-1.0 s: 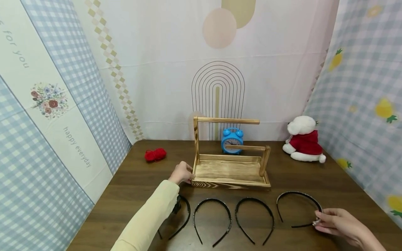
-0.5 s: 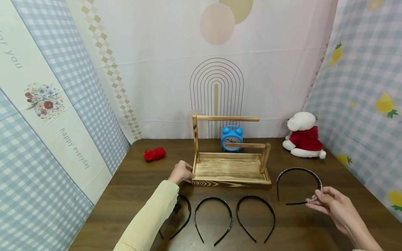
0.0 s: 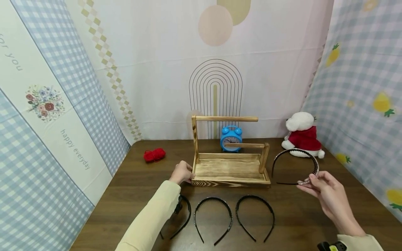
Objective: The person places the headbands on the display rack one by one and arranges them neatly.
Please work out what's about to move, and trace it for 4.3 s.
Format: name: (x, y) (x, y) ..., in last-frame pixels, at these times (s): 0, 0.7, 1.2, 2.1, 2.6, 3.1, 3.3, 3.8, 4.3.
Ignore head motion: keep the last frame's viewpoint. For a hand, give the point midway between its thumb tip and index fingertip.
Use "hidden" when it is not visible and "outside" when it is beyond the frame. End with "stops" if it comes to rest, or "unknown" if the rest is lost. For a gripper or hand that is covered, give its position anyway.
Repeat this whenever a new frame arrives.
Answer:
black headband with silver decoration: (295, 167) (283, 147) (276, 137) (262, 128) (251, 126) (244, 124) (240, 125) (230, 125) (218, 125)
right hand: (311, 177) (298, 158) (289, 147) (271, 137) (259, 132) (251, 130) (247, 130) (236, 130) (223, 132)

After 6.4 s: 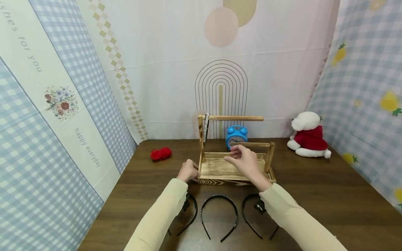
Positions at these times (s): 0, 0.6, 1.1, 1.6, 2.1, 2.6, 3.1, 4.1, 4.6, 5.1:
black headband with dark beads: (259, 215) (259, 215) (260, 213) (260, 205) (269, 177) (279, 152) (282, 135) (258, 125) (241, 127) (226, 125)
right hand: (228, 154) (266, 187) (277, 205) (276, 202) (283, 178) (291, 156) (292, 139) (266, 129) (248, 130) (231, 130)

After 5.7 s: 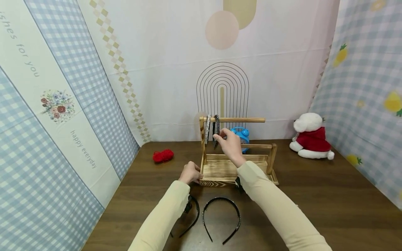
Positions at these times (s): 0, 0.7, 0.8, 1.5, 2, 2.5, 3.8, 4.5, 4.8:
black headband with bluish rhinestones: (222, 220) (222, 220) (222, 220) (222, 220) (222, 220) (224, 218) (234, 158) (237, 155) (243, 155)
right hand: (217, 137) (221, 135) (223, 137) (231, 169) (238, 211) (240, 214) (244, 164) (242, 160) (248, 161)

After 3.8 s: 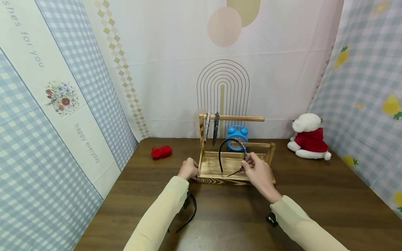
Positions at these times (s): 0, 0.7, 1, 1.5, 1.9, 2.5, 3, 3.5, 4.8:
black headband with bluish rhinestones: (233, 156) (236, 153) (242, 153) (252, 152) (259, 153) (265, 154) stops
right hand: (243, 162) (241, 158) (247, 159) (256, 158) (262, 159) (268, 160) (270, 160) (270, 161) (196, 209)

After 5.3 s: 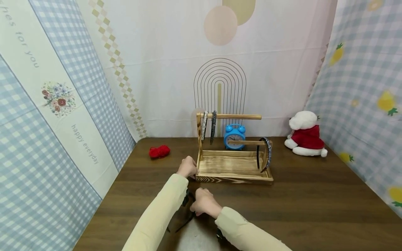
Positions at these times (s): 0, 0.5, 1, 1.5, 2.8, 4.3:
plain black toothed headband: (182, 212) (190, 210) (196, 203) (206, 190) (226, 156) hidden
right hand: (196, 208) (204, 204) (210, 197) (217, 189) (233, 163) unknown

